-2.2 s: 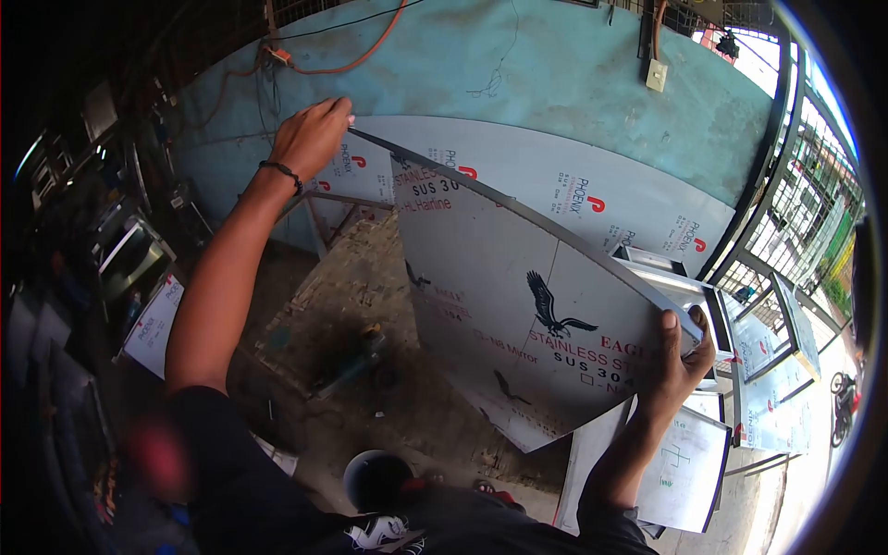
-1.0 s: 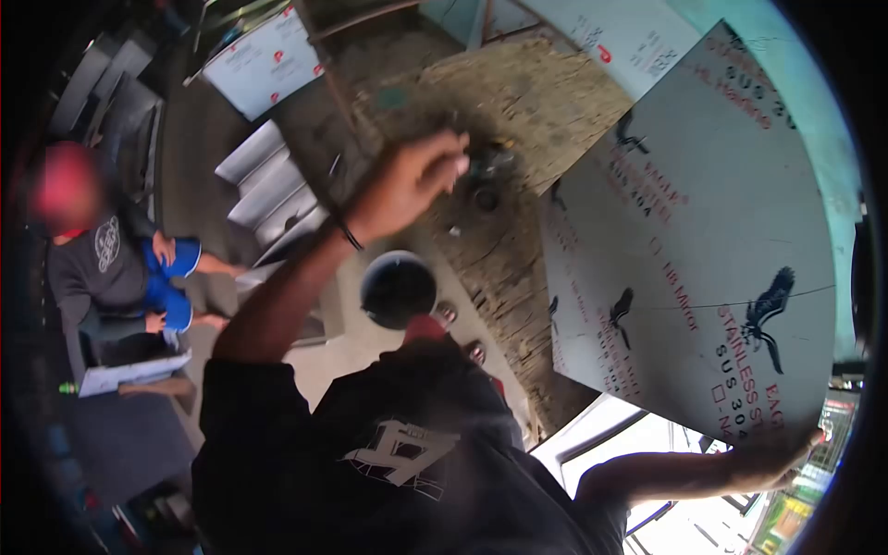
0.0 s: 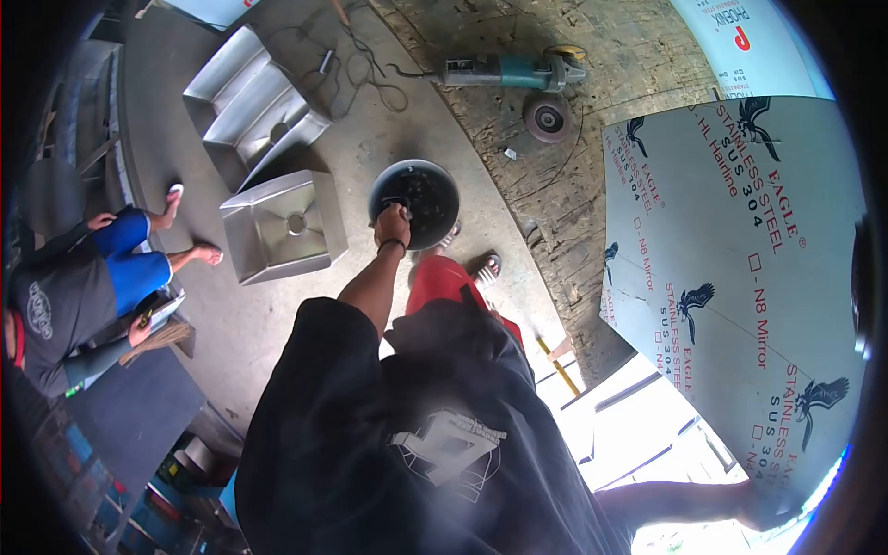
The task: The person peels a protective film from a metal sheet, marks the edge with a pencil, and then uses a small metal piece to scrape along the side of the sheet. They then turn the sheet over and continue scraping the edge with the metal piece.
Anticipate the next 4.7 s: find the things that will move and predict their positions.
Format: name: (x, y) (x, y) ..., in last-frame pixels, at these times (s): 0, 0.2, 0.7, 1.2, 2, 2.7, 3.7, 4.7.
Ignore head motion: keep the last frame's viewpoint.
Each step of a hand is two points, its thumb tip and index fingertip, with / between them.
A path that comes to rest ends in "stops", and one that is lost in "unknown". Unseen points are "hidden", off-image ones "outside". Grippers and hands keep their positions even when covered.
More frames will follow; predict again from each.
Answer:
film-covered stainless steel sheet with eagle print: (721, 277) (725, 283) (726, 287) (722, 285) (797, 281) (817, 298) (772, 474) (769, 436)
small copper-colored metal blade: hidden (406, 213) (411, 212) (389, 204) (728, 37) hidden hidden hidden
left hand: (404, 204)/(403, 206) (401, 201)/(399, 206) (411, 208)/(400, 210) (393, 204)/(392, 201) (741, 49)/(738, 65) (772, 65)/(766, 82) (728, 332)/(711, 336) unknown

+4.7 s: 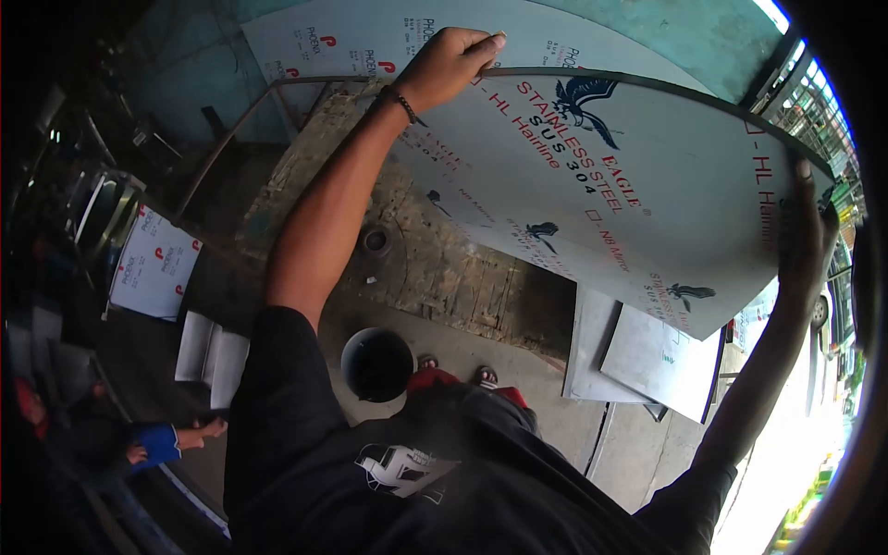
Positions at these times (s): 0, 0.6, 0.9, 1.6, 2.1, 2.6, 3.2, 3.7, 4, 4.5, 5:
film-covered stainless steel sheet with eagle print: (604, 194) (600, 200) (595, 194) (592, 201) (579, 185) (575, 178) (579, 183) (576, 187) (571, 192) (578, 196) (588, 204)
small copper-colored metal blade: hidden (468, 36) (407, 82) (434, 82) (464, 79) (480, 87) (482, 81) (499, 95) (494, 96) (522, 108) (591, 160)
left hand: (506, 40)/(479, 68) (470, 38)/(455, 57) (391, 78)/(397, 91) (431, 82)/(439, 86) (458, 78)/(457, 99) (466, 81)/(470, 94) (491, 87)/(490, 108) (509, 105)/(507, 128) (502, 104)/(503, 127) (534, 124)/(531, 148) (583, 167)/(576, 187)
right hand: (795, 163)/(784, 181) (724, 187)/(721, 196) (730, 216)/(724, 220) (715, 269)/(717, 263) (683, 240)/(706, 230) (679, 232)/(705, 223) (677, 241)/(703, 228) (671, 247)/(699, 231) (666, 252)/(693, 231) (667, 256)/(692, 232) (666, 257)/(681, 251)

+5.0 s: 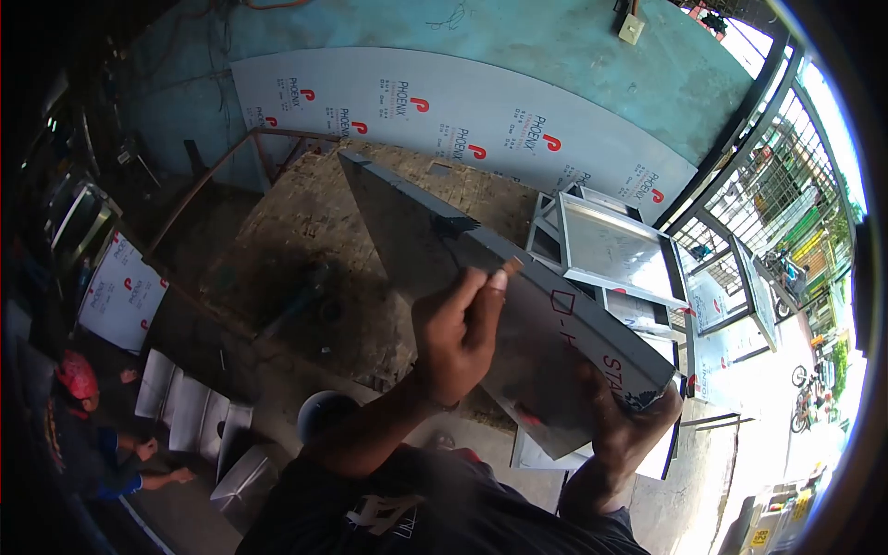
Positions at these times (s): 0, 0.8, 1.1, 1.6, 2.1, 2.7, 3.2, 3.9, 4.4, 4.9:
film-covered stainless steel sheet with eagle print: (506, 312) (500, 315) (501, 320) (510, 310) (509, 302) (498, 319) (488, 309) (487, 298) (501, 296) (527, 310)
small copper-colored metal blade: (511, 268) (599, 356) (626, 382) (642, 387) (603, 336) (428, 212) (427, 227) (443, 214) (478, 221) (524, 248)
left hand: (500, 277)/(493, 296) (576, 354)/(569, 362) (599, 376)/(595, 379) (620, 385)/(615, 389) (595, 360)/(590, 359) (418, 213)/(418, 231) (403, 228)/(403, 244) (420, 206)/(417, 226) (460, 226)/(458, 241) (523, 272)/(521, 281)
right hand: (585, 365)/(606, 355) (580, 376)/(607, 368) (580, 383)/(609, 367) (588, 376)/(622, 358) (586, 376)/(622, 351) (584, 372)/(609, 364) (582, 373)/(609, 358) (593, 368)/(629, 347) (601, 366)/(630, 345) (663, 403)/(639, 368)

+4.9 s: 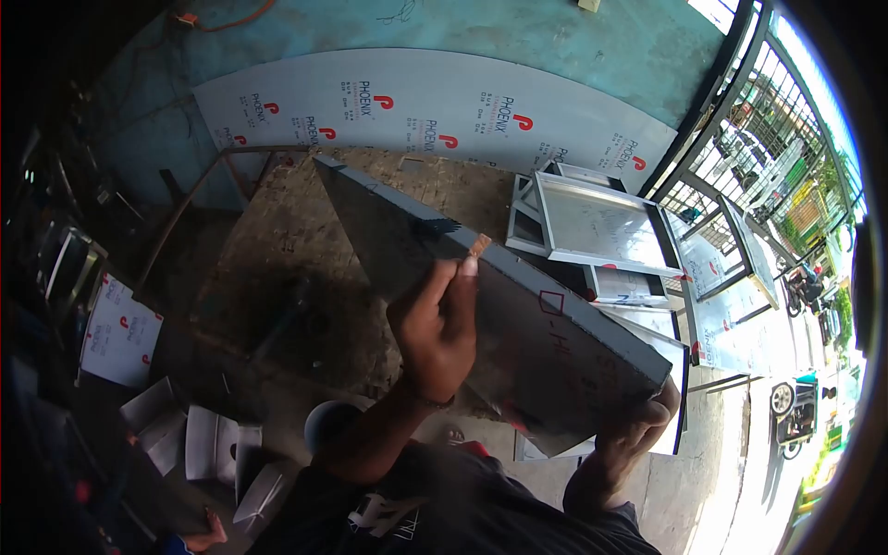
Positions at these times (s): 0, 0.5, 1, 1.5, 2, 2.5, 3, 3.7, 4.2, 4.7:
film-covered stainless steel sheet with eagle print: (493, 312) (497, 306) (488, 303) (457, 280) (464, 273) (469, 270) (469, 274) (460, 272) stops
small copper-colored metal blade: (479, 247) (616, 344) (462, 248) (297, 179) (295, 165) (298, 162) (306, 162) (307, 164) stops
left hand: (480, 273)/(480, 284) (587, 349)/(582, 350) (449, 262)/(445, 281) (294, 181)/(298, 199) (289, 166)/(296, 177) (297, 164)/(304, 177) (301, 165)/(308, 177) (303, 165)/(310, 177) (311, 166)/(319, 173) (312, 165)/(320, 171)
right hand: (651, 405)/(626, 359) (624, 384)/(658, 339) (661, 394)/(642, 328) (645, 347)/(688, 325) (662, 335)/(701, 314) (657, 343)/(696, 317) (649, 355)/(688, 326) (646, 355)/(679, 330) (642, 346)/(671, 320) (641, 351)/(680, 316)

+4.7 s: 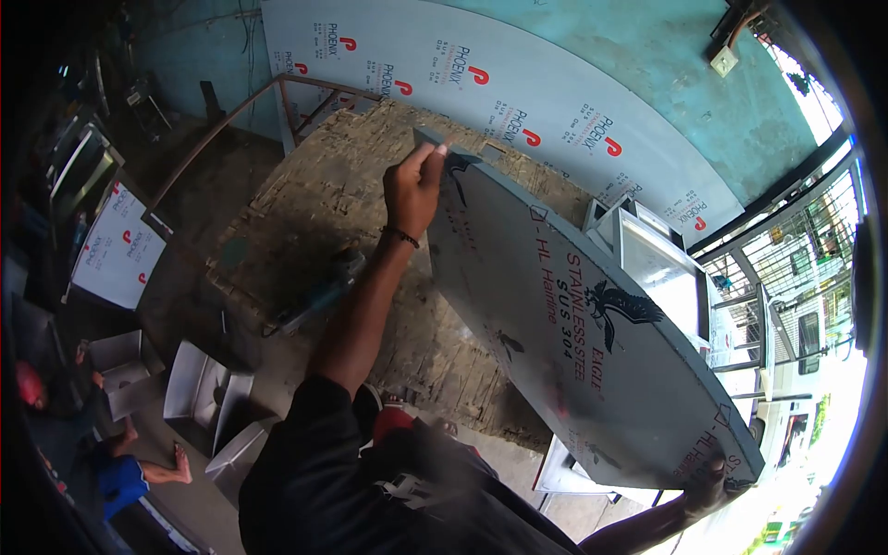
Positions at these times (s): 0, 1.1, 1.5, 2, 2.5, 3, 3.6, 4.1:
small copper-colored metal blade: (447, 143) (542, 223) (499, 185) (474, 168) (480, 171) (459, 157) (404, 126) (414, 131)
left hand: (447, 146)/(449, 155) (514, 205)/(507, 215) (509, 211)/(499, 226) (475, 179)/(470, 198) (472, 175)/(473, 183) (444, 155)/(438, 173) (406, 130)/(402, 150) (419, 138)/(417, 154)

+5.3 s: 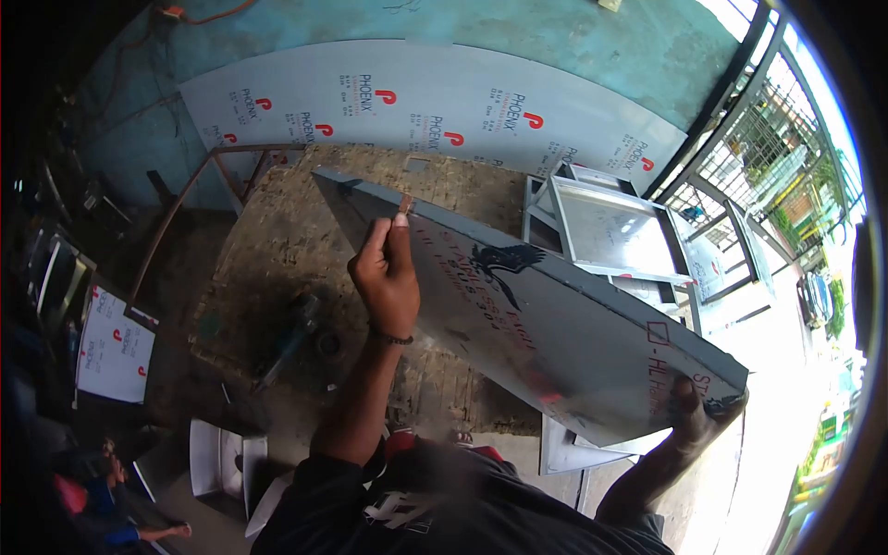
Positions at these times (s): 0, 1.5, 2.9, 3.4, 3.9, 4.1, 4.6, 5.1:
film-covered stainless steel sheet with eagle print: (506, 319) (644, 379) (630, 353) (630, 372) (633, 378) (625, 378) (626, 380) (633, 369)
small copper-colored metal blade: (405, 205) (645, 374) (704, 373) (704, 380) (715, 402) (713, 403) (711, 388) (706, 381)
left hand: (401, 217)/(400, 248) (647, 385)/(633, 392) (698, 390)/(693, 391) (698, 400)/(690, 402) (704, 411)/(697, 407) (701, 411)/(695, 413) (704, 411)/(696, 411) (701, 400)/(696, 401)
right hand: (683, 383)/(701, 351) (669, 400)/(675, 363) (676, 386)/(683, 367) (673, 402)/(682, 384) (674, 405)/(686, 385) (669, 404)/(680, 384) (673, 404)/(682, 386) (675, 398)/(684, 383)

